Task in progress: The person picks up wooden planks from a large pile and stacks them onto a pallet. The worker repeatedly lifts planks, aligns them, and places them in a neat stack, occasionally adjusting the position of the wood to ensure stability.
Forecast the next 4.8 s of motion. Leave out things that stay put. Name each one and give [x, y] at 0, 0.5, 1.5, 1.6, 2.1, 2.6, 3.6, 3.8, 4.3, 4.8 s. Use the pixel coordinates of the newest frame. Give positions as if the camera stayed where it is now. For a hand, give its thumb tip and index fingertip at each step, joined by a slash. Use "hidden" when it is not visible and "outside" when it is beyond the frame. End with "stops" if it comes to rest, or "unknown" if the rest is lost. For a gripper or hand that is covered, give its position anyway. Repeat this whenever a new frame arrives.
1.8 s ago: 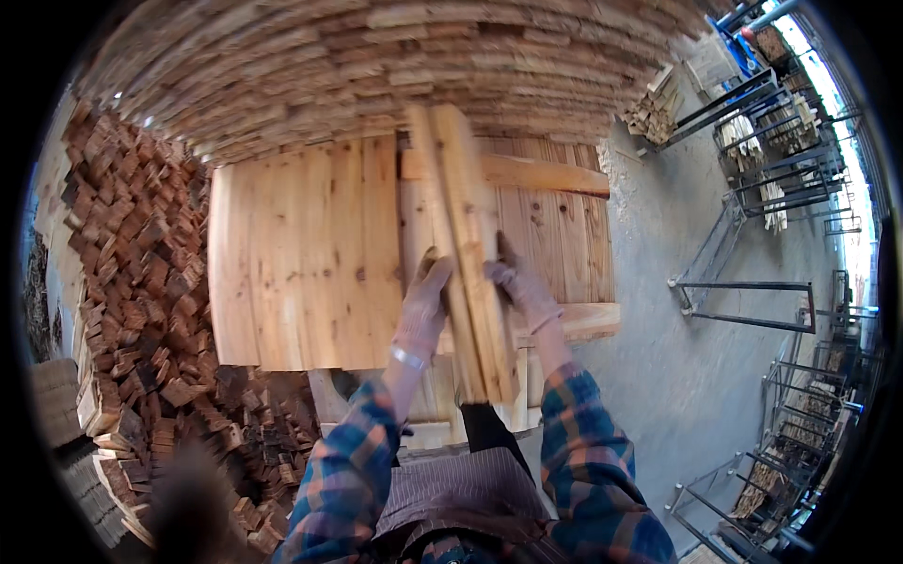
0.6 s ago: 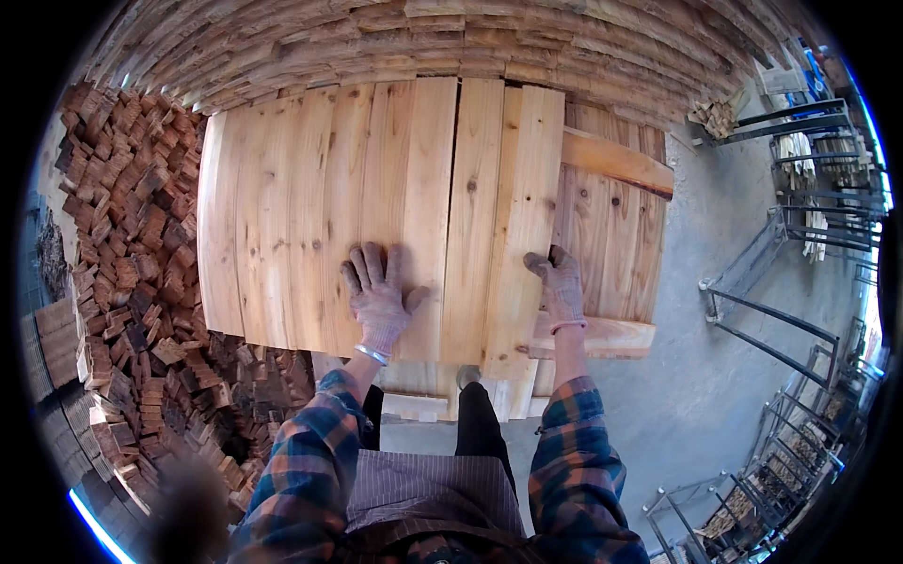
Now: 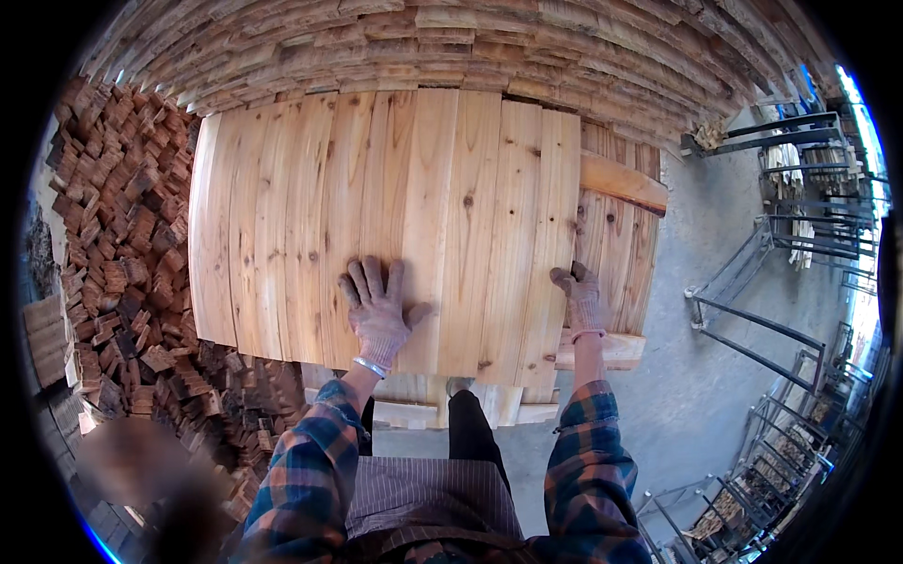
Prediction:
pale wooden plank: [555, 254] [580, 270] [272, 314] [272, 310] [277, 317] stops
bundle of wooden planks: hidden hidden hidden hidden [93, 441] [93, 441] [127, 440] [151, 407] [571, 280] [590, 268]
wooden plank with arched grain: hidden hidden hidden hidden hidden hidden [129, 453] [144, 419] [588, 287] [641, 270]
left hand: [427, 306]/[393, 262] [462, 386]/[453, 375] [323, 407]/[322, 413] [316, 412]/[314, 419] [254, 432]/[259, 414] [110, 494]/[110, 502] [134, 452]/[131, 425] [161, 442]/[177, 405] [555, 294]/[539, 270] [540, 285]/[522, 262]
right hand: [555, 276]/[557, 265] [578, 297]/[580, 284] [333, 332]/[310, 292] [341, 334]/[315, 294] [335, 318]/[316, 278] [103, 463]/[75, 422] [179, 514]/[153, 438] [229, 503]/[200, 427] [599, 305]/[605, 289] [642, 299]/[645, 281]

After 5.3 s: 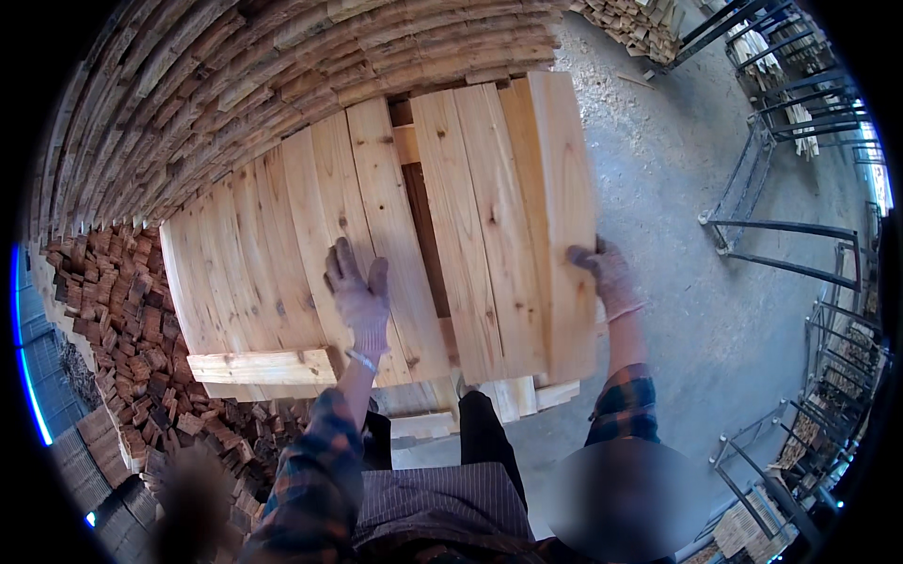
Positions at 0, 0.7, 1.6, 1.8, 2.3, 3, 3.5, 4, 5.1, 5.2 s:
bundle of wooden planks: [501, 233] [485, 222] stops
wooden plank with arched grain: [567, 226] [600, 206] [577, 211] [645, 270] [518, 382] [257, 239] [214, 221] stops
left hand: [392, 268]/[355, 241] [403, 265]/[361, 239] [407, 263]/[367, 238] [407, 263]/[365, 239] [321, 287]/[298, 263] [294, 324]/[269, 311] [303, 325]/[280, 307] [296, 323]/[280, 304] outside [208, 540]/[214, 560]
right hand: [566, 253]/[570, 235] [569, 241]/[621, 201] [570, 249]/[618, 203] [613, 303]/[647, 268] [525, 380]/[526, 381] [297, 263]/[273, 215] [237, 230]/[215, 211] [330, 362]/[304, 312] [183, 512]/[158, 497] [183, 527]/[172, 508]

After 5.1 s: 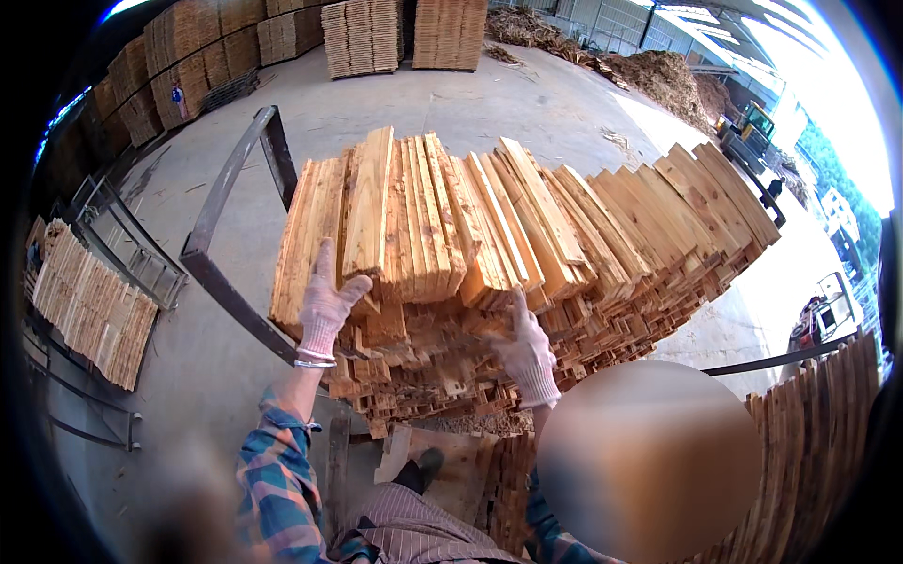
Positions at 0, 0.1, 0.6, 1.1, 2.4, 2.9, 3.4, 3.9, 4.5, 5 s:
thick bundle of wooden planks: [402, 219] [420, 214] [440, 207] [433, 206] [500, 416] [602, 538] [606, 525] [605, 520] [606, 534] [607, 533]
knotty wooden plank: hidden hidden hidden hidden hidden [600, 561] outside outside stops
tan wooden plank: hidden hidden hidden hidden hidden hidden hidden hidden [605, 542] outside
smooth wooden plank: [367, 204] [382, 204] [406, 197] [401, 195] hidden [615, 512] [621, 489] [612, 476] [613, 492] [617, 485]
left hand: [364, 280]/[326, 245] [403, 284]/[360, 243] [414, 286]/[381, 242] [395, 246]/[398, 247] [444, 457]/[456, 434] [592, 539]/[606, 506] [594, 531]/[612, 499] [587, 522]/[607, 493] [592, 537]/[616, 505] [596, 535]/[612, 502]
right hand: [488, 339]/[521, 293] [462, 299]/[484, 277] [451, 280]/[454, 274] [483, 241]/[477, 241] [517, 482]/[512, 435] [606, 552]/[607, 561] outside outside [607, 541]/[610, 538] outside

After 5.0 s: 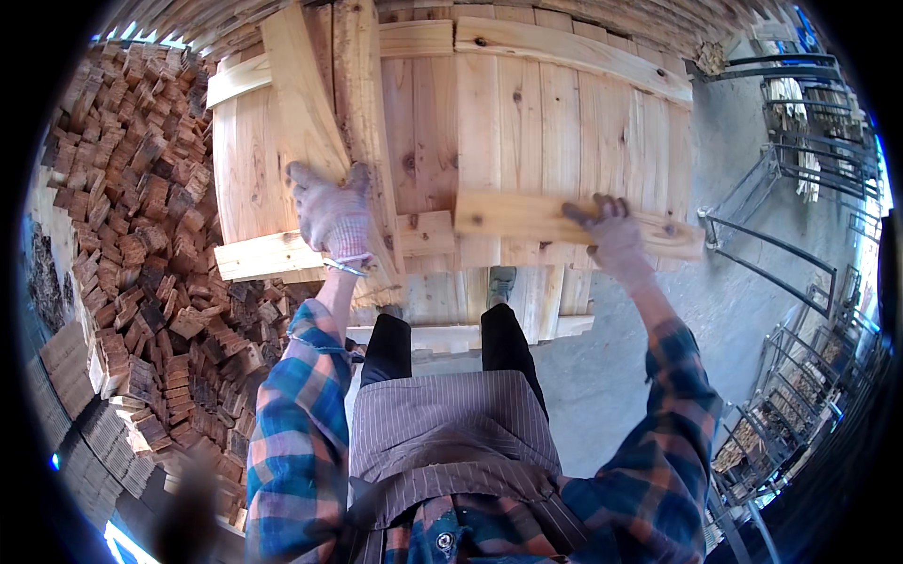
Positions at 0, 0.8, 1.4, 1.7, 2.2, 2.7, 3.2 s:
thick bundle of wooden planks: [364, 148] [364, 148] [383, 150] [426, 150] [438, 147] stops
smooth wooden plank: [310, 127] [310, 148] [282, 160] [280, 175] stops
light wooden plank: hidden hidden [302, 162] [302, 162] [323, 148] [310, 163] [310, 163]
yellowish knotty wooden plank: hidden hidden hidden [427, 150] [390, 155] [377, 153] [372, 154]
left hand: [364, 172]/[294, 175] [330, 175]/[276, 168] [289, 207]/[245, 198] [368, 190]/[322, 165] [371, 179]/[345, 154] [401, 198]/[356, 157] [393, 194]/[351, 148]
right hand: [591, 236]/[567, 200] [538, 235]/[546, 186] [373, 165]/[407, 99] [436, 157]/[458, 122] [430, 182]/[464, 117] [417, 184]/[456, 123] [414, 180]/[455, 116]

